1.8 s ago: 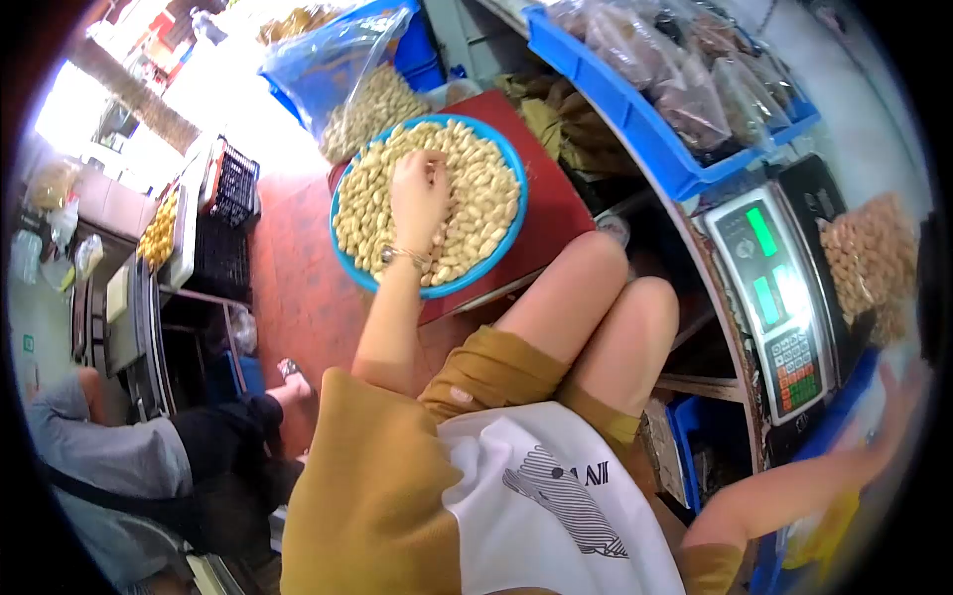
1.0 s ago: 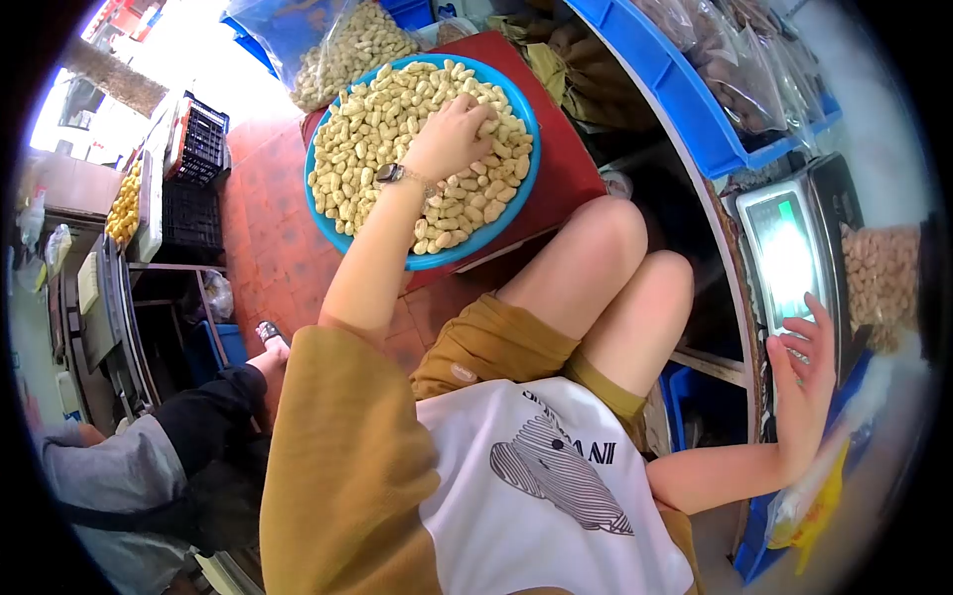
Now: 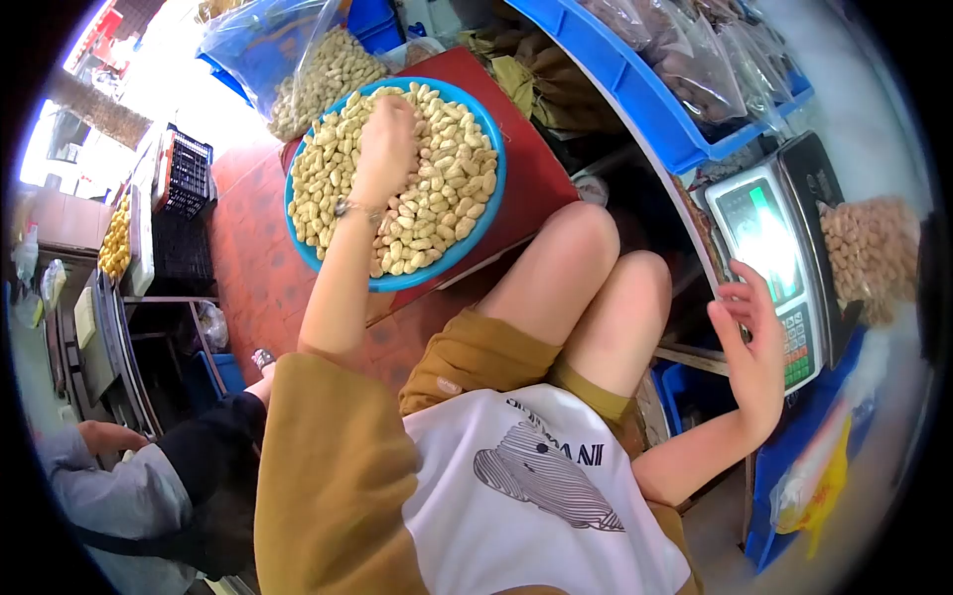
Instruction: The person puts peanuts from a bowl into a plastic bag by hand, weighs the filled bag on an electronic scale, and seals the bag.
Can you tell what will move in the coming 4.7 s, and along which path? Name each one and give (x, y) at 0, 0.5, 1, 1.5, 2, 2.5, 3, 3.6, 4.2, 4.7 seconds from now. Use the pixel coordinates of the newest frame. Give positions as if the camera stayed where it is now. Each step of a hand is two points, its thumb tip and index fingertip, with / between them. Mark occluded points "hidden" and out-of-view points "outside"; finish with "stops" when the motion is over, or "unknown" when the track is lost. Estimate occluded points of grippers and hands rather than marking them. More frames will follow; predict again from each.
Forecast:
clear zip bag of peanuts: (870, 250) (870, 250) (870, 250) (870, 250) (870, 250) (870, 250) (870, 250) (870, 250) (855, 258) (608, 263)
peanut in shell: hidden (675, 264) (846, 322) (915, 305) hidden hidden hidden hidden hidden hidden
peanut in shell: hidden (686, 284) (840, 336) (843, 313) (846, 357) (863, 375) hidden hidden hidden hidden
left hand: (409, 119)/(412, 112) (689, 236)/(725, 232) (850, 274)/(872, 301) (856, 270)/(880, 282) (863, 318)/(882, 326) (875, 311)/(897, 330) (861, 326)/(876, 334) (629, 188)/(616, 204) (610, 229)/(613, 163) (649, 345)/(644, 228)
right hand: (714, 309)/(731, 264) (703, 301)/(727, 247) (848, 344)/(862, 312) (908, 307)/(909, 298) unknown

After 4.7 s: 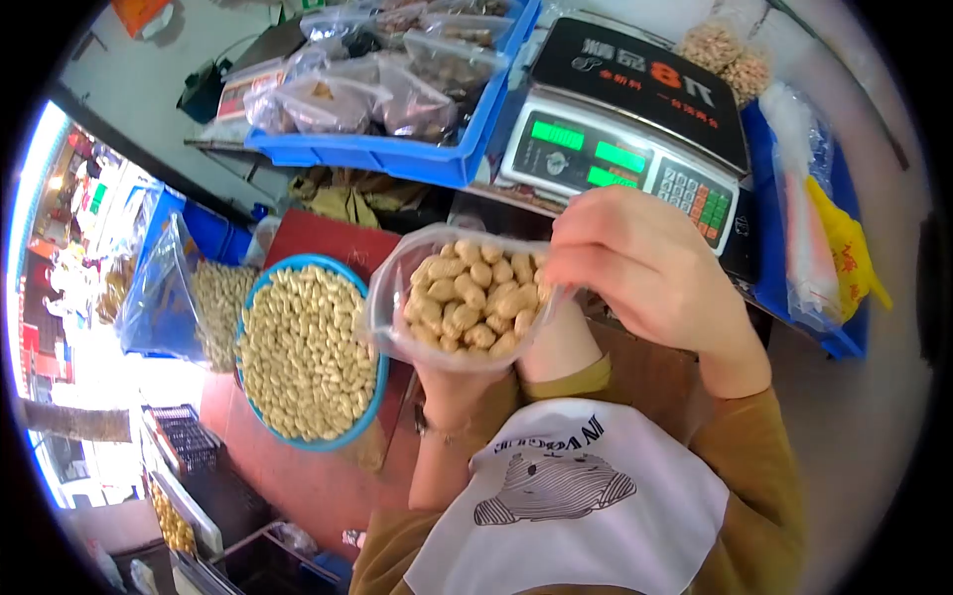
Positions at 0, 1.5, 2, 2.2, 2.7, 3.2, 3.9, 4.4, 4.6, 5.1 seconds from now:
clear zip bag of peanuts: (469, 297) (465, 275) (473, 274) (467, 275) (470, 277) (465, 284) stops
left hand: (527, 337)/(428, 278) (372, 285)/(364, 286) (382, 282)/(372, 285) (379, 285)/(369, 285) (393, 285)/(377, 278) (384, 289)/(372, 285) (381, 290)/(374, 289) (391, 280)/(382, 281) (408, 278)/(399, 276) (413, 283)/(404, 267)
right hand: (581, 280)/(574, 262) (547, 230)/(551, 213) (535, 237)/(541, 218) (531, 235)/(538, 225) (517, 243)/(521, 229) (503, 254)/(509, 237) (501, 260)/(503, 245) (508, 248)/(508, 237) (500, 254)/(499, 242) (496, 263)/(494, 247)

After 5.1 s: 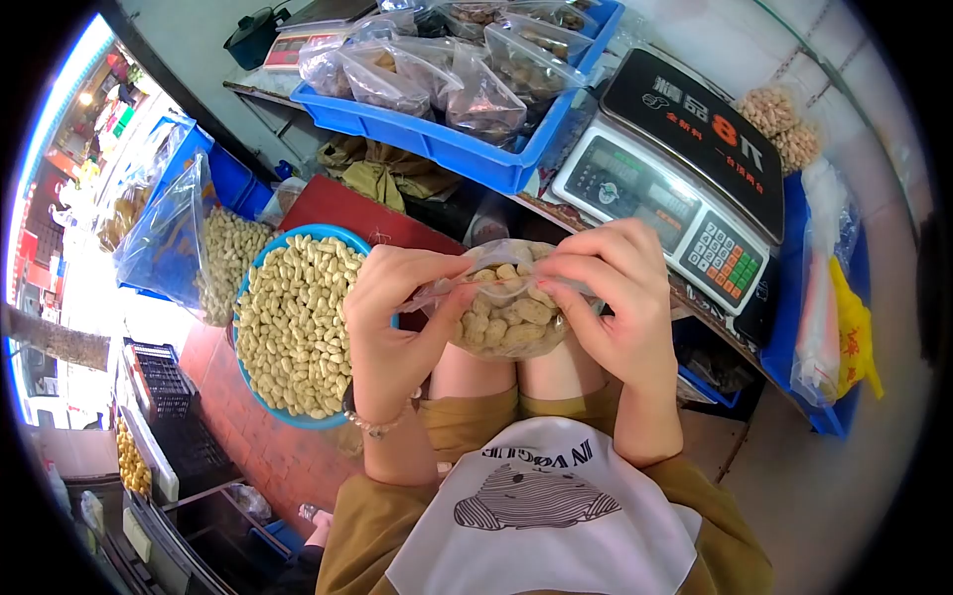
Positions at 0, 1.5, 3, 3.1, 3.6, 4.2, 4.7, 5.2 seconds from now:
clear zip bag of peanuts: (506, 302) (499, 331) (510, 320) (510, 320) (499, 322) (502, 323) (505, 319) (527, 321)
left hand: (463, 288)/(461, 271) (419, 308)/(431, 294) (474, 313)/(483, 303) (475, 312)/(484, 302) (451, 315)/(453, 304) (474, 325)/(484, 311) (479, 321)/(486, 308) (430, 316)/(434, 305)
right hand: (553, 286)/(558, 272) (570, 290)/(577, 288) (550, 315)/(548, 298) (549, 314)/(547, 297) (547, 314)/(547, 305) (535, 325)/(540, 313) (540, 323)/(545, 314) (588, 320)/(586, 309)

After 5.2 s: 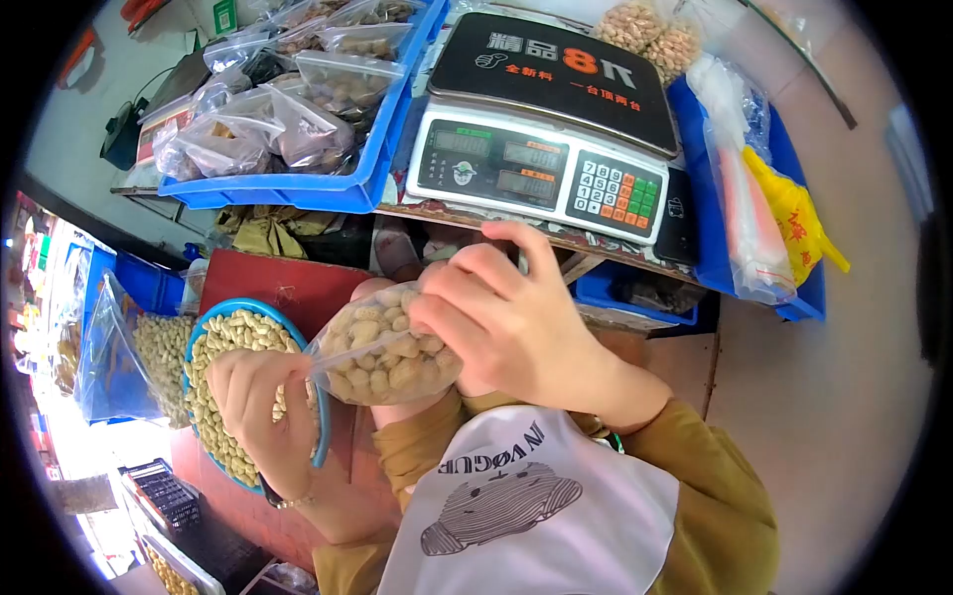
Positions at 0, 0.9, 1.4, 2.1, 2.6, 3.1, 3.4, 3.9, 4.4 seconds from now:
clear zip bag of peanuts: (384, 350) (377, 360) (388, 342) (378, 343) (476, 173) outside outside outside (589, 8)
left hand: (303, 373)/(297, 364) (342, 366)/(339, 330) (311, 354)/(294, 380) (383, 397)/(323, 315) (502, 256)/(398, 160) outside outside outside (693, 38)/(701, 52)
right hand: (446, 327)/(437, 318) (397, 353)/(397, 329) (437, 310)/(445, 295) (381, 336)/(367, 290) (570, 79)/(564, 74) outside outside outside (737, 54)/(734, 52)

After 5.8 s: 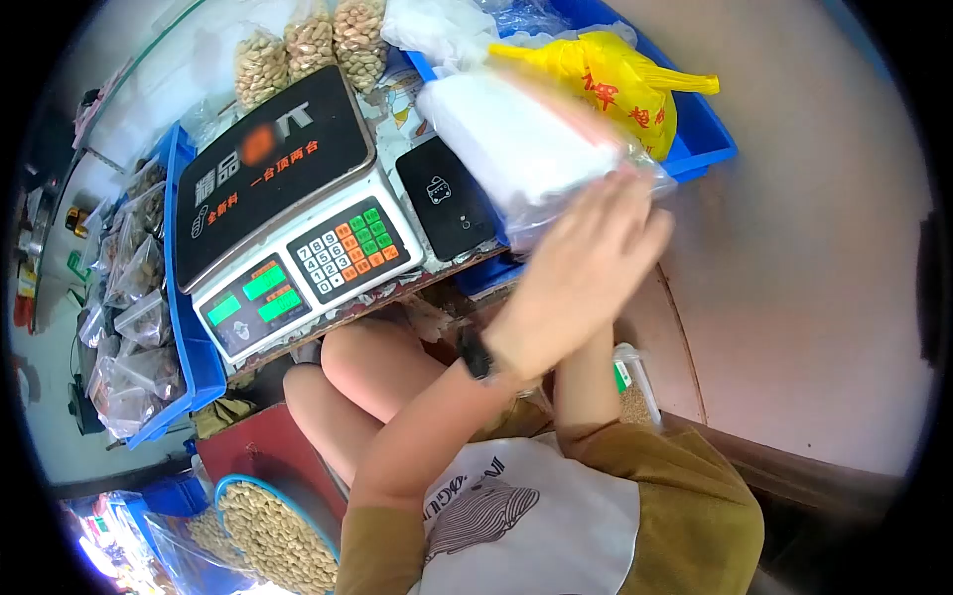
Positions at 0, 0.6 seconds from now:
left hand: (641, 261)/(656, 219) (549, 211)/(547, 173)
right hand: (591, 200)/(601, 182) (586, 228)/(591, 209)

